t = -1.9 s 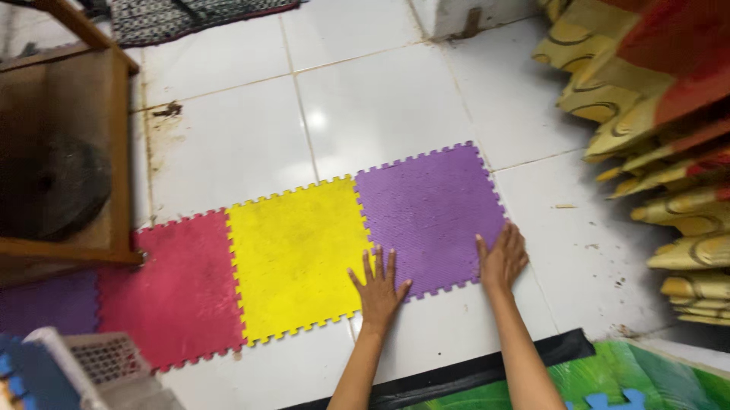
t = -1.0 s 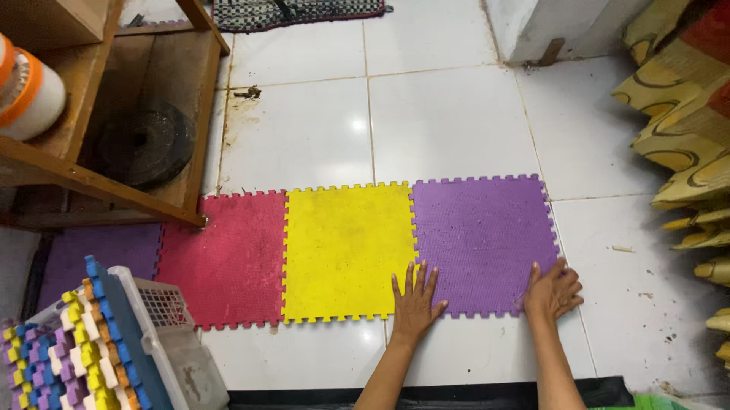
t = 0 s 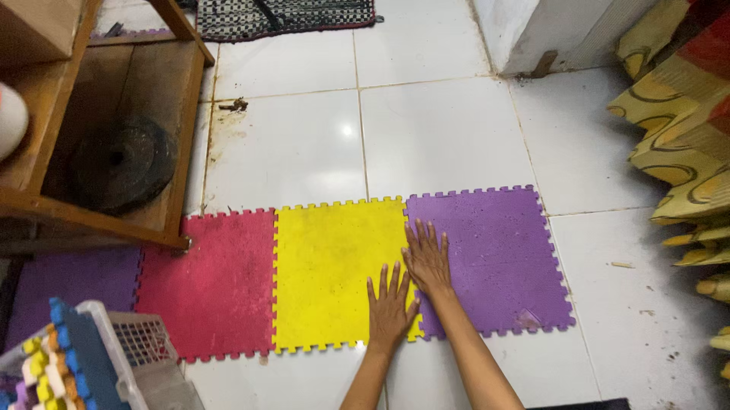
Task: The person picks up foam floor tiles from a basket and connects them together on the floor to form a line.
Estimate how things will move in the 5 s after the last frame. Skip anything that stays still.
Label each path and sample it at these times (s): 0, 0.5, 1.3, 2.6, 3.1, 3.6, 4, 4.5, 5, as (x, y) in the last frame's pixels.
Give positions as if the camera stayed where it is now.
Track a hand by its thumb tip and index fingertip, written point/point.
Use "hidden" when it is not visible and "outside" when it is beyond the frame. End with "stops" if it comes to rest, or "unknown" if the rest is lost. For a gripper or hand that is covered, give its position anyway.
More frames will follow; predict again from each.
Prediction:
dark blue foam tile with a stain: (89, 359) (89, 359) (89, 359) (171, 367) (190, 354) (291, 216) (227, 289) stops
orange foam tile: (62, 367) (62, 367) (62, 367) (62, 367) (62, 367) (62, 367) (62, 367) (182, 385) (255, 274)
beige textured foam tile: (52, 374) (52, 374) (52, 374) (52, 374) (52, 374) (52, 374) (52, 374) (178, 389) (203, 321)
left hand: (418, 298)/(406, 270) (413, 295)/(405, 269) (322, 306)/(292, 293) outside/(77, 395) (106, 405)/(53, 388) (97, 391)/(36, 377) (133, 387)/(60, 376) (146, 391)/(62, 378) (138, 391)/(74, 360)
right hand: (404, 249)/(410, 225) (400, 237)/(409, 214) (423, 288)/(435, 262) (132, 380)/(143, 359) (168, 344)/(164, 323) (351, 206)/(357, 179) (165, 385)/(177, 353) (149, 381)/(150, 355) (296, 261)/(282, 237)

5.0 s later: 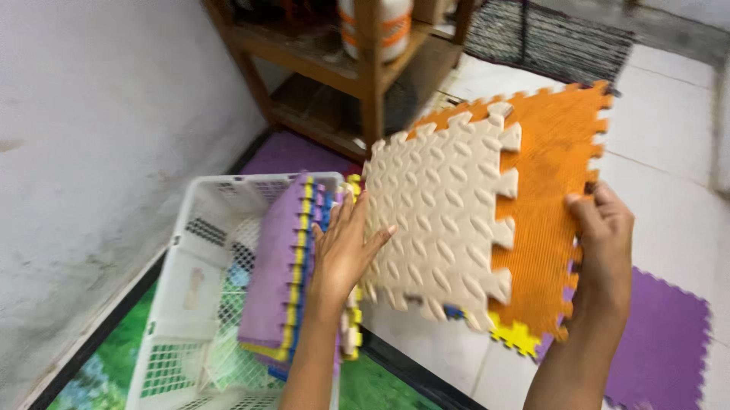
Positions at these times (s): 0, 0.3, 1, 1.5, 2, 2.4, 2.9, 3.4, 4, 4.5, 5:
orange foam tile: (542, 194) (540, 240) (485, 251) stops
beige textured foam tile: (439, 216) (449, 215) (489, 215) (609, 257) outside outside outside outside (601, 382) (623, 371) (674, 296)
light blue foam tile: hidden hidden hidden outside outside outside outside outside outside (721, 367) outside
left hand: (392, 231)/(359, 194) (478, 298)/(458, 235) (487, 260)/(491, 228) (633, 357)/(622, 344) outside outside outside (574, 358)/(579, 359) (528, 291)/(531, 296) (524, 243)/(539, 259) (531, 229)/(525, 226)
right hand: (567, 201)/(557, 184) (588, 225)/(581, 209) (569, 278)/(554, 274) (650, 298)/(638, 284) outside outside outside outside outside outside outside

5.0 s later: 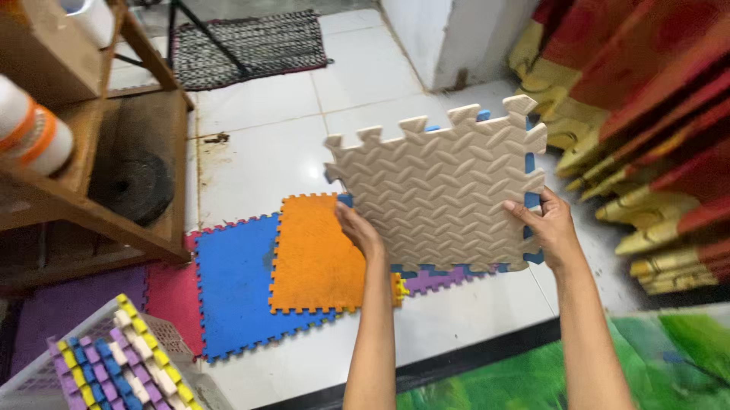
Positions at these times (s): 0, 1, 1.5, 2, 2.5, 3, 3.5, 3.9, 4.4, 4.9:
orange foam tile: (322, 255) (322, 255) (322, 255) (322, 255) (322, 255) (322, 255) (359, 266) (361, 267) (360, 274) (297, 232)
beige textured foam tile: (439, 191) (254, 202) (201, 273) outside outside stops
light blue foam tile: (532, 200) (264, 313) outside outside outside stops
left hand: (340, 206)/(340, 203) (212, 219)/(166, 203) (105, 335)/(44, 321) outside (147, 375)/(95, 364) (302, 260)/(274, 251) (322, 286)/(295, 280) (301, 244)/(295, 256) (298, 272)/(282, 276) (247, 241)/(254, 256)
right hand: (508, 207)/(510, 192) (335, 182)/(327, 178) (280, 228)/(287, 205) (101, 405)/(97, 372) (136, 372)/(121, 359) (302, 215)/(301, 207) (378, 245)/(388, 219) (397, 231)/(411, 215) (389, 240)/(415, 232) (373, 214)/(381, 208)

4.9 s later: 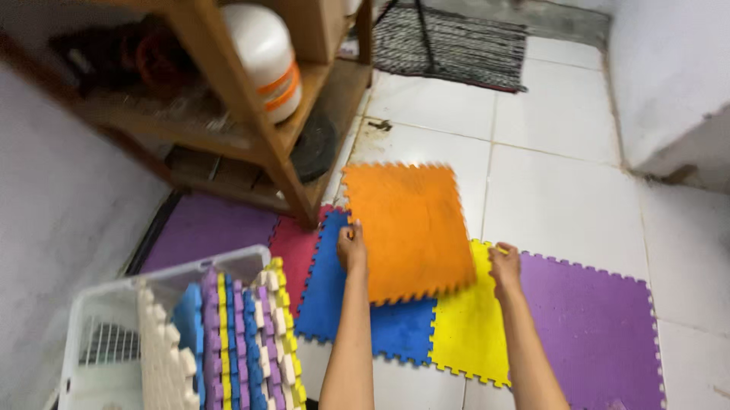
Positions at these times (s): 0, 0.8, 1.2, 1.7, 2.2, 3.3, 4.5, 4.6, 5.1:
dark blue foam tile with a stain: (371, 313) (375, 293) (509, 212) (582, 198) stops
orange foam tile: (407, 231) (391, 201) (405, 182) (421, 185) (422, 181) (404, 183) (402, 183) (397, 187) (407, 176)
left hand: (359, 219)/(358, 235) (350, 207)/(355, 216) (356, 209)/(358, 211) (399, 204)/(395, 210) (406, 213)/(385, 212) (335, 222)/(335, 219) (339, 232)/(342, 232) stops
right hand: (490, 248)/(498, 244) (427, 263)/(426, 260) (541, 205)/(546, 203) (526, 213)/(514, 216) (476, 191)/(476, 188) (454, 195)/(454, 186) (456, 197)/(458, 191) (453, 200)/(454, 193) (460, 190)/(461, 185)

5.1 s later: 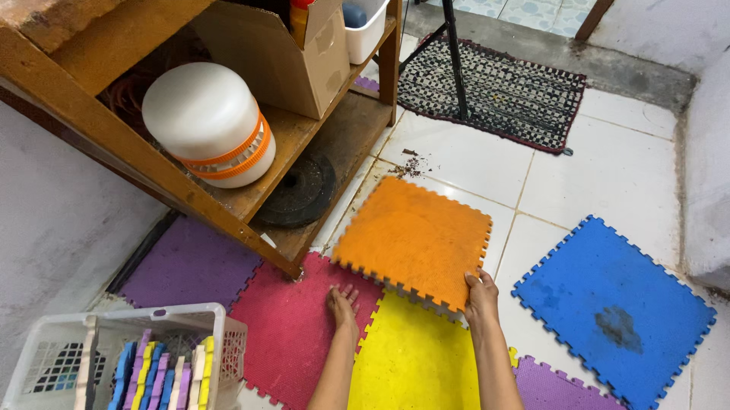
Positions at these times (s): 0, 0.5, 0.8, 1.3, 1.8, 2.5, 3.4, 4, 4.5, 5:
orange foam tile: (414, 241) (415, 240) (426, 232) (417, 243) (413, 241) (424, 227) (434, 232) (413, 242) (432, 233) (450, 231)
right hand: (468, 272)/(471, 266) (465, 272)/(468, 265) (464, 271)/(472, 266) (471, 273)/(476, 265) (469, 269)/(475, 260) (465, 263)/(474, 255) (471, 272)/(481, 266) (469, 272)/(476, 265) (470, 271)/(481, 265) (478, 272)/(491, 266)

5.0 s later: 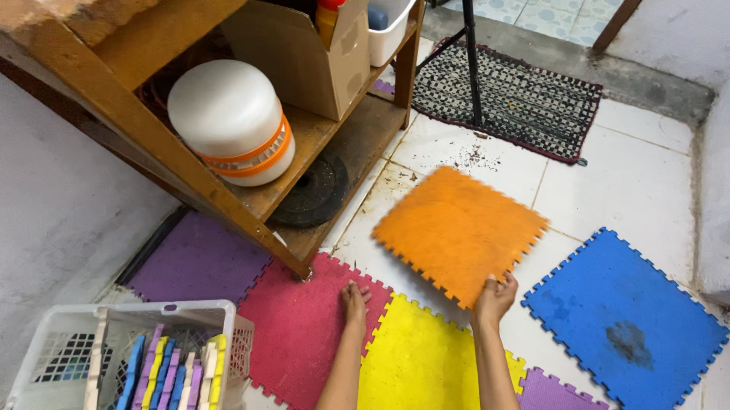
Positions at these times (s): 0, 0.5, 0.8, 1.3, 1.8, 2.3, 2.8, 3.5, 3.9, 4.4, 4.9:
orange foam tile: (460, 233) (458, 223) (422, 227) (447, 236) (416, 222) (398, 222) (397, 225) (415, 228) (416, 235) (393, 226) (395, 226)
left hand: (352, 280)/(353, 281) (352, 280)/(355, 281) (352, 279)/(356, 281) (358, 277)/(358, 277) (371, 282)/(365, 276) (364, 282)/(357, 276) (361, 282)/(356, 276) (356, 274)/(353, 269) (354, 263)/(347, 259) (349, 273)/(328, 257) (356, 281)/(336, 259)
right hand: (487, 276)/(500, 270) (484, 263)/(498, 258) (465, 264)/(476, 259) (482, 273)/(495, 267) (448, 261)/(454, 253) (428, 255)/(431, 248) (428, 261)/(429, 254) (455, 261)/(458, 254) (464, 268)/(466, 261) (419, 261)/(425, 252) (422, 260)/(430, 251)

